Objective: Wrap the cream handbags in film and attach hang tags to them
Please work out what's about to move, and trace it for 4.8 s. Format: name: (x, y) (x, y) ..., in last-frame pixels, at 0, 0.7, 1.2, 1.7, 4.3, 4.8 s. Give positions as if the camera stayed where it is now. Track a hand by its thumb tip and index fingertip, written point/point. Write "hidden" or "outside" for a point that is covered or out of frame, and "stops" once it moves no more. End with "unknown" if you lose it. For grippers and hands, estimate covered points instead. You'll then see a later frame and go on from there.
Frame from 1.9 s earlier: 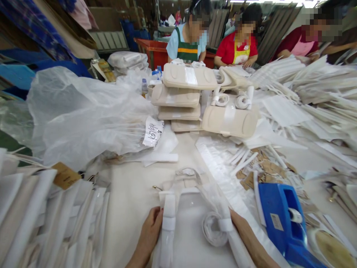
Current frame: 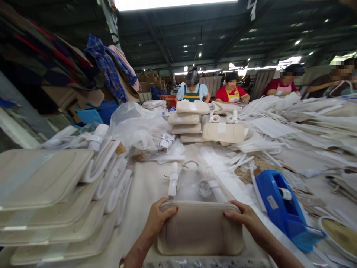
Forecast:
cream handbag: (199, 222) (200, 218) (205, 217) (202, 217) hidden (209, 209)
left hand: (178, 206)/(173, 208) (176, 200)/(170, 199) (196, 168)/(197, 167) (193, 170)/(195, 171) unknown
right hand: (226, 212)/(224, 212) (216, 199)/(219, 205) (216, 199)/(221, 205) (215, 191)/(220, 193) unknown

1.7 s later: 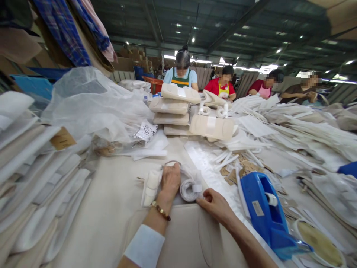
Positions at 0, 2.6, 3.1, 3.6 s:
cream handbag: (181, 231) hidden (191, 222) (178, 230)

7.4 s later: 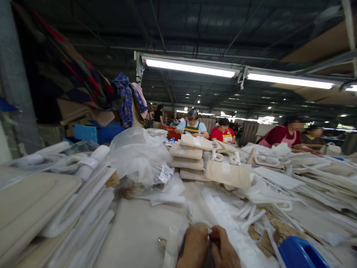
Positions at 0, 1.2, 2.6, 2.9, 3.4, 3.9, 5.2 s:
cream handbag: (174, 253) outside stops
translucent film strip: (200, 220) (205, 230) outside outside outside outside outside
left hand: (203, 234)/(209, 238) (196, 208)/(203, 216) (186, 207)/(194, 208) (210, 223)/(212, 224) outside outside outside

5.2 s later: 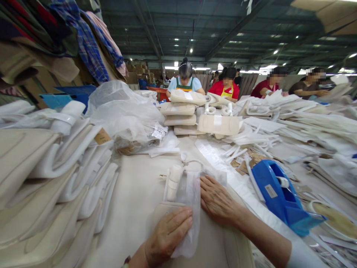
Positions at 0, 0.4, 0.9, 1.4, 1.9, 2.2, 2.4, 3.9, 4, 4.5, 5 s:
cream handbag: (201, 227) (201, 227) (201, 227) (201, 227) (201, 227) (201, 227) (201, 217) (203, 205) stops
translucent film strip: (192, 212) (193, 215) (195, 217) (196, 219) (198, 218) (198, 209) (198, 204) (206, 229) (204, 213) (201, 202) (201, 199)
left hand: (182, 237)/(193, 221) (184, 237)/(196, 225) (189, 240)/(197, 231) (192, 247)/(199, 237) outside/(199, 243) unknown
right hand: (198, 197)/(194, 194) (193, 191)/(191, 190) (205, 201)/(200, 203) (208, 215)/(199, 209) (210, 221)/(199, 214) unknown

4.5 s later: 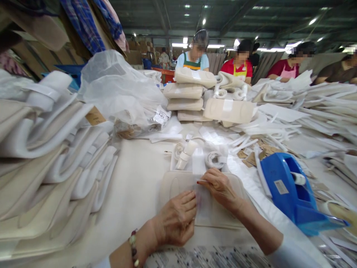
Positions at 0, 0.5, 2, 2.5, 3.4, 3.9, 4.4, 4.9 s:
translucent film strip: (201, 192) (201, 188) (204, 184) (202, 185) (200, 187) (201, 191) (201, 187) (202, 187)
piece of clear tape: hidden hidden hidden (340, 241) (205, 183) (195, 173) (196, 169) hidden
left hand: (195, 223)/(199, 216) (201, 213)/(201, 213) (206, 205)/(207, 193) unknown
right hand: (199, 179)/(204, 186) (198, 177)/(204, 186) outside (349, 248)/(344, 258) (215, 185)/(214, 192) (195, 169)/(196, 170) (198, 163)/(197, 165) (244, 215)/(234, 211)

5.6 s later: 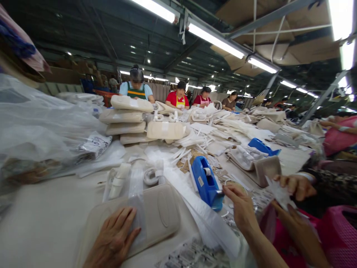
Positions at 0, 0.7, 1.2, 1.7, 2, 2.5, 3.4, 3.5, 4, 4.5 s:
piece of clear tape: (221, 193) (171, 198) (136, 202) (139, 198) (139, 193) hidden hidden hidden hidden hidden
left hand: (138, 229)/(138, 212) (136, 228)/(137, 213) (139, 229)/(139, 210) (140, 228)/(139, 210) (140, 228)/(139, 211) (135, 229)/(134, 213) (118, 193)/(110, 190) (120, 191)/(112, 192) (118, 200)/(106, 192) (116, 195)/(111, 189)
right hand: (224, 188)/(224, 193) (222, 224)/(219, 221) (141, 199)/(143, 204) (138, 190)/(139, 192) (139, 186)/(140, 183) (139, 222)/(126, 212) (166, 209)/(164, 195) (166, 209)/(164, 195) (167, 239)/(164, 220) unknown

